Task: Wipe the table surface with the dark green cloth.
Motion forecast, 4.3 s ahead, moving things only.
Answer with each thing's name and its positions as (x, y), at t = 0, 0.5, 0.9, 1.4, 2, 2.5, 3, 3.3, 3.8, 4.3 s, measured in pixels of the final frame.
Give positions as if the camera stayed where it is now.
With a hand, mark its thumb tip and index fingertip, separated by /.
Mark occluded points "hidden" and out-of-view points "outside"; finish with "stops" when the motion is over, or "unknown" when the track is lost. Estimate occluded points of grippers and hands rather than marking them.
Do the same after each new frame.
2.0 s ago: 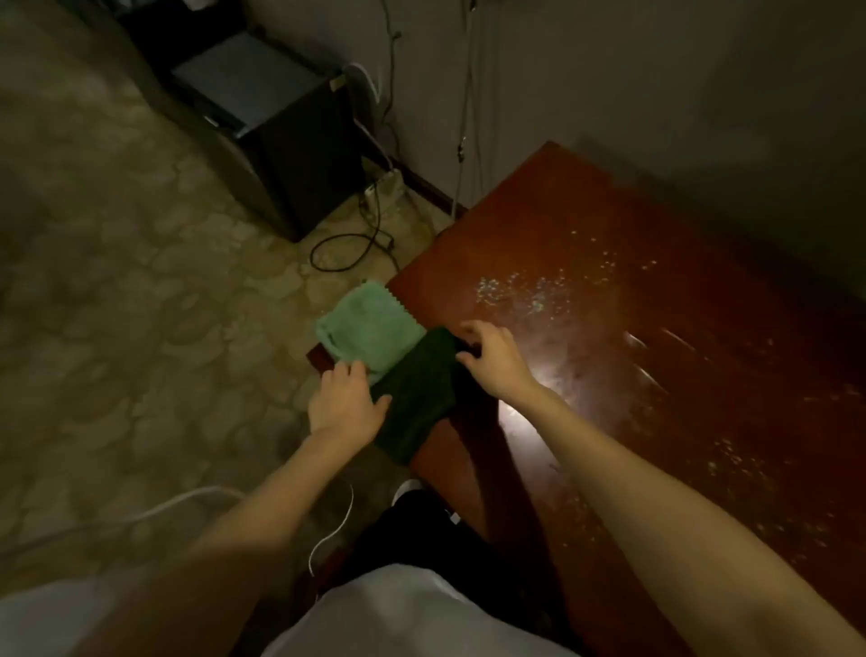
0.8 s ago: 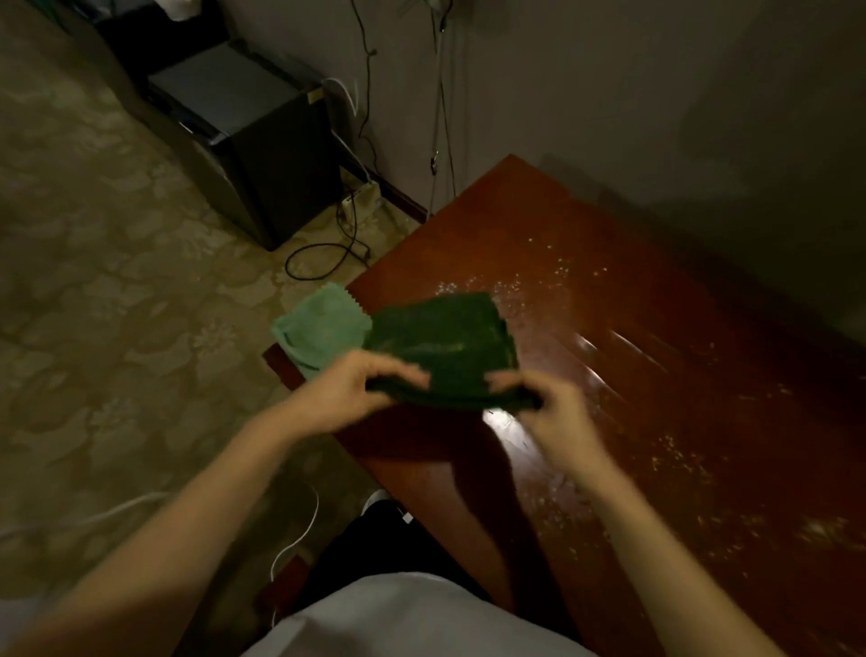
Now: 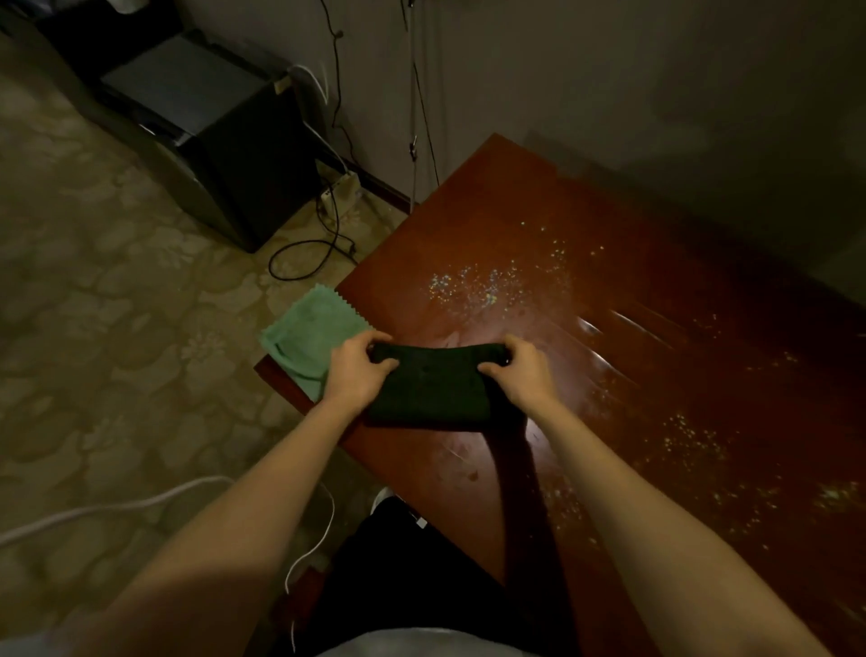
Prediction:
dark green cloth: (437, 387) (439, 385) (455, 391) (471, 353) (462, 360) (390, 387) (412, 349) (436, 264) (411, 261) (451, 301)
light green cloth: (314, 339) (314, 339) (314, 339) (314, 339) (316, 333) (262, 303) (303, 333) (307, 329) (326, 333) (326, 333)
left hand: (395, 357)/(390, 337) (404, 373)/(383, 386) (413, 331)/(412, 329) (329, 366)/(333, 330) (352, 370)/(333, 335) (241, 314)/(252, 313) (339, 369)/(333, 350) (346, 344)/(335, 347) (359, 342)/(324, 302) (381, 326)/(361, 287)
right hand: (478, 362)/(492, 360) (417, 442)/(412, 379) (434, 439)/(439, 377) (422, 354)/(433, 312) (416, 369)/(418, 326) (354, 425)/(327, 394) (368, 371)/(361, 337) (394, 262)/(398, 227) (371, 267)/(368, 234) (412, 312)/(411, 279)

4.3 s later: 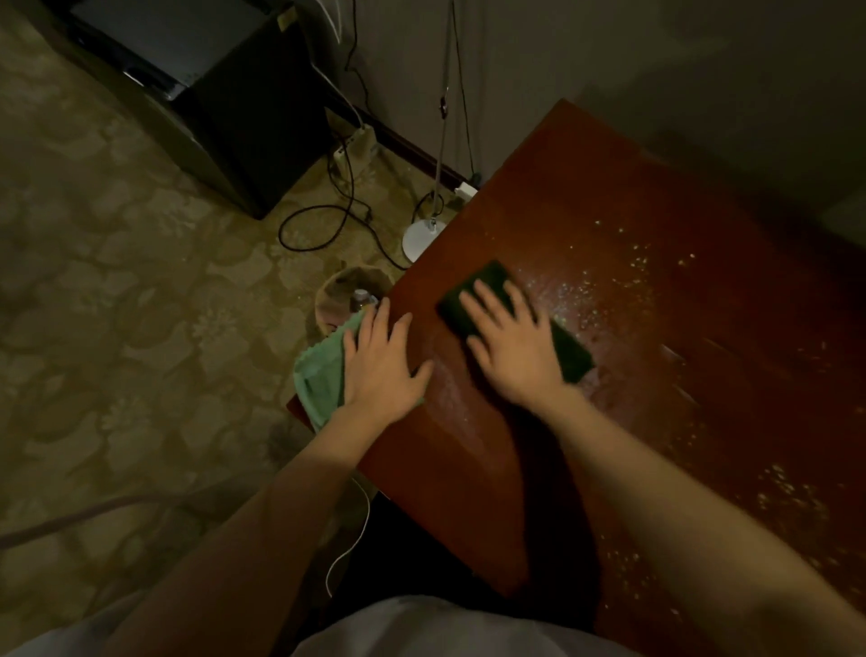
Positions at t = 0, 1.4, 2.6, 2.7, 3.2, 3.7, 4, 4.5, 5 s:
dark green cloth: (514, 326) (544, 216) (567, 175) (568, 174) (554, 179) (522, 288) (591, 246) (630, 294) (624, 346)
left hand: (432, 355)/(406, 305) (413, 253)/(409, 264) (436, 227)/(427, 242) (429, 228)/(424, 239) (448, 235)/(429, 237) (444, 233)/(431, 246) (438, 242)/(440, 220) (484, 260)/(497, 244) (543, 260)/(547, 231)
right hand: (468, 338)/(465, 296) (499, 207)/(511, 167) (521, 167)/(531, 130) (529, 164)/(541, 126) (507, 175)/(514, 138) (472, 288)/(481, 252) (547, 233)/(568, 194) (581, 285)/(596, 254) (578, 327)/(594, 297)

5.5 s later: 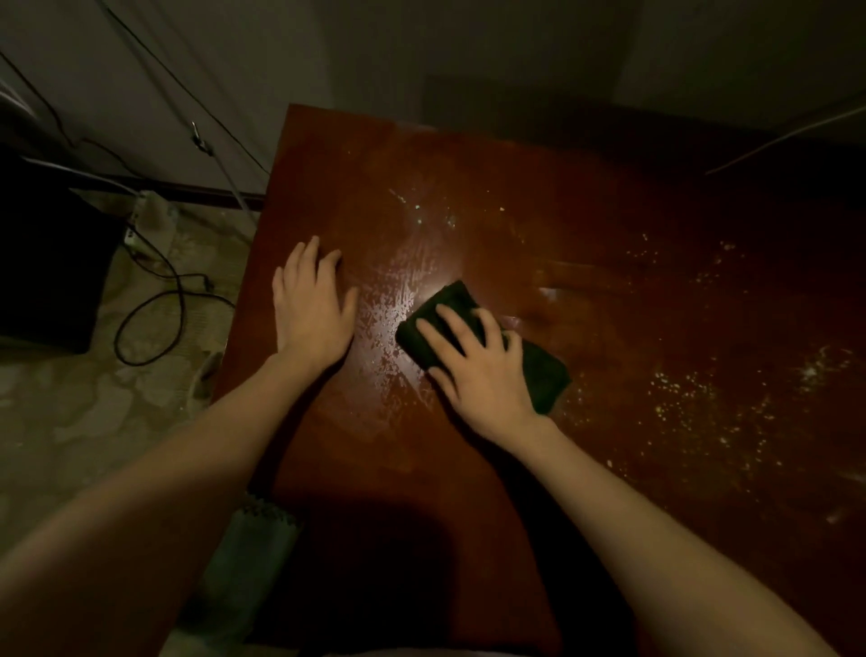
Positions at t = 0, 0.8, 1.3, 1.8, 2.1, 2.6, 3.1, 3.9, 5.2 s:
dark green cloth: (482, 351) (495, 257) (457, 284) (465, 233) (477, 171) (430, 221) (403, 223) (352, 138) (459, 174)
left hand: (353, 284)/(331, 248) (345, 248)/(315, 213) (330, 245)/(313, 215) (328, 249)/(313, 218) stops
right hand: (431, 370)/(423, 322) (441, 253)/(445, 210) (404, 298)/(396, 255) (422, 230)/(423, 183) (433, 169)/(429, 122) (382, 233)/(369, 191) (365, 242)/(346, 198) (317, 164)/(285, 122) (417, 170)/(421, 123)

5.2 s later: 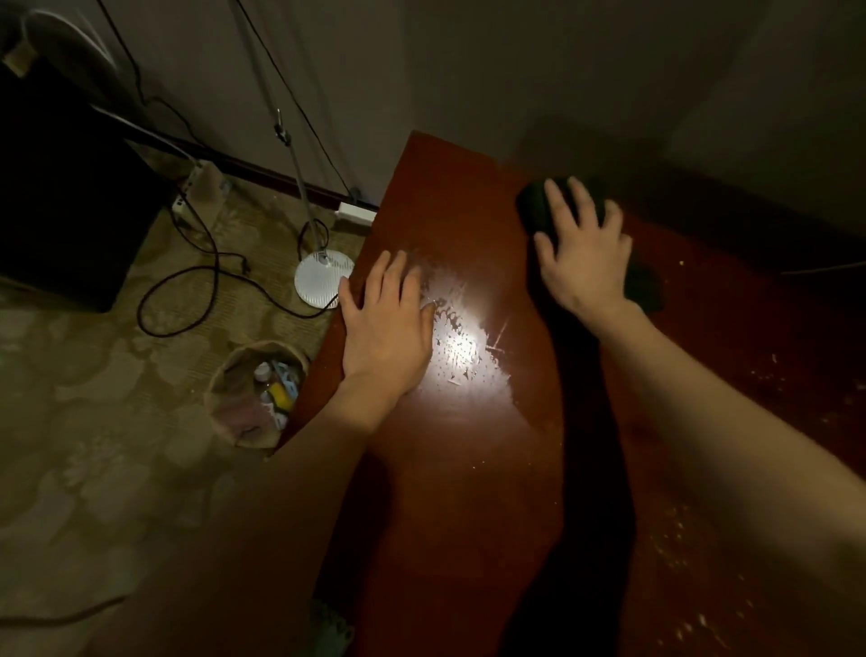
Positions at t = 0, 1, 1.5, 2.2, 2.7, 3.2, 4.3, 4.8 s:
dark green cloth: (587, 247) (533, 565) (560, 528) outside outside (737, 597) (692, 628) (696, 599)
left hand: (426, 301)/(410, 264) (432, 382)/(451, 349) (427, 475)/(449, 445) (517, 586)/(510, 538) (576, 623)/(555, 560) (576, 625)/(548, 561) (583, 629)/(548, 559) (627, 479)/(616, 419)
right hand: (541, 232)/(556, 182) (477, 584)/(459, 518) (502, 526)/(510, 464) outside/(554, 619) outside (681, 574)/(705, 522) (622, 599)/(649, 544) (629, 562)/(671, 512)

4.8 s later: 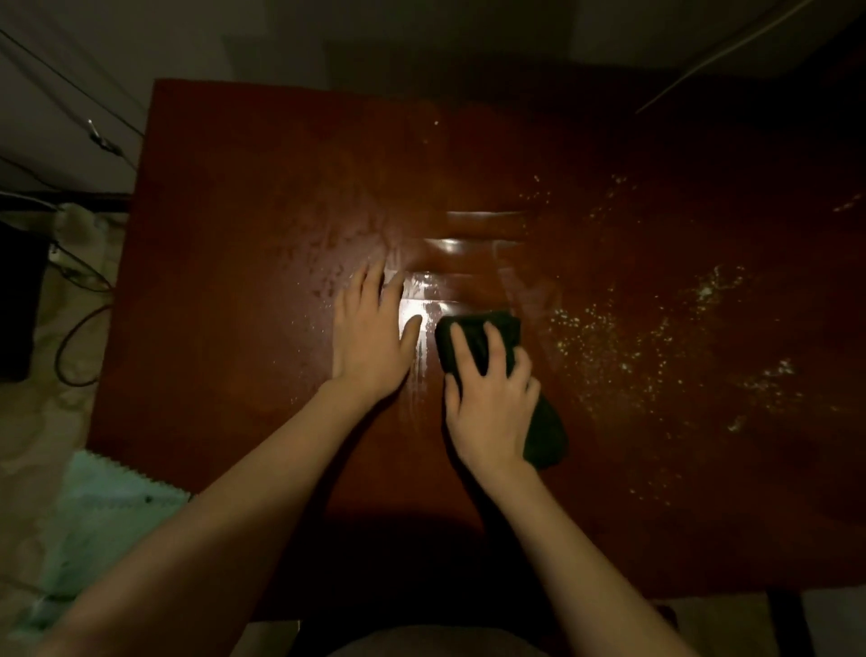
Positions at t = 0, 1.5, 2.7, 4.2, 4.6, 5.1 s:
dark green cloth: (501, 389) (464, 159) (496, 204) (575, 351) (608, 505) (566, 509)
left hand: (415, 312)/(396, 268) (396, 242)/(376, 209) (398, 239)/(377, 208) (476, 371)/(472, 335) (480, 373)/(472, 334) (484, 377)/(472, 337)
right hand: (449, 382)/(461, 327) (417, 157)/(411, 110) (452, 183)/(465, 137) (535, 319)/(565, 276) (561, 465)/(593, 426) (511, 494)/(531, 446)

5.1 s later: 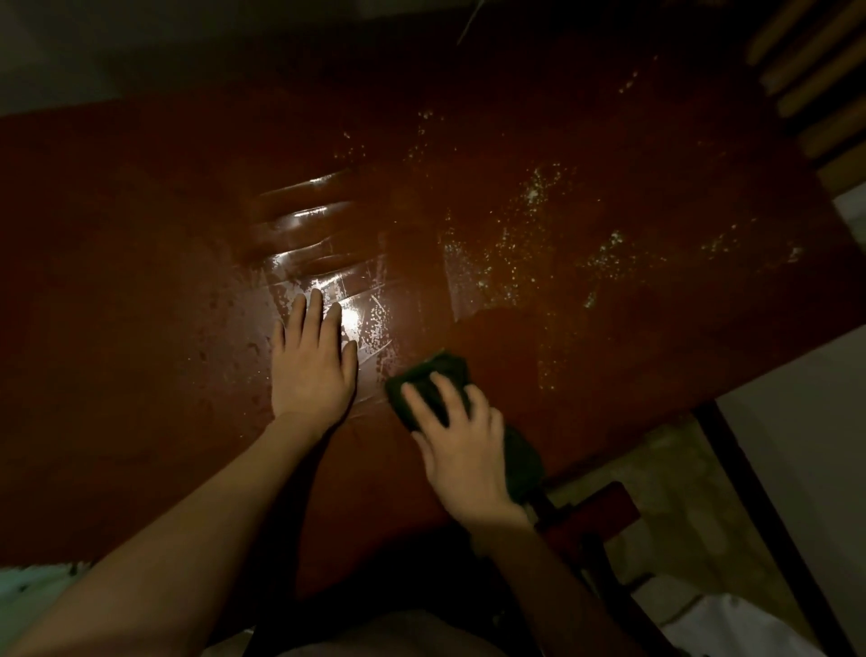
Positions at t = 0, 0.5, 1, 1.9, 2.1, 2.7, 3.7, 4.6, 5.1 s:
dark green cloth: (463, 428) (462, 437) (560, 370) (502, 395) (496, 323) (476, 381) (456, 194) (426, 210) (372, 102)
left hand: (351, 339)/(332, 306) (351, 338)/(332, 305) (351, 341)/(330, 316) (368, 348)/(335, 306) (368, 348)/(340, 310) (363, 356)/(344, 316) (410, 298)/(374, 287) (366, 255)/(351, 257) (332, 193)/(295, 180)
right hand: (416, 436)/(412, 384) (408, 441)/(415, 383) (513, 355)/(527, 308) (461, 434)/(442, 371) (451, 324)/(446, 269) (429, 390)/(431, 335) (417, 205)/(399, 150) (394, 232)/(372, 177) (331, 101)/(312, 54)

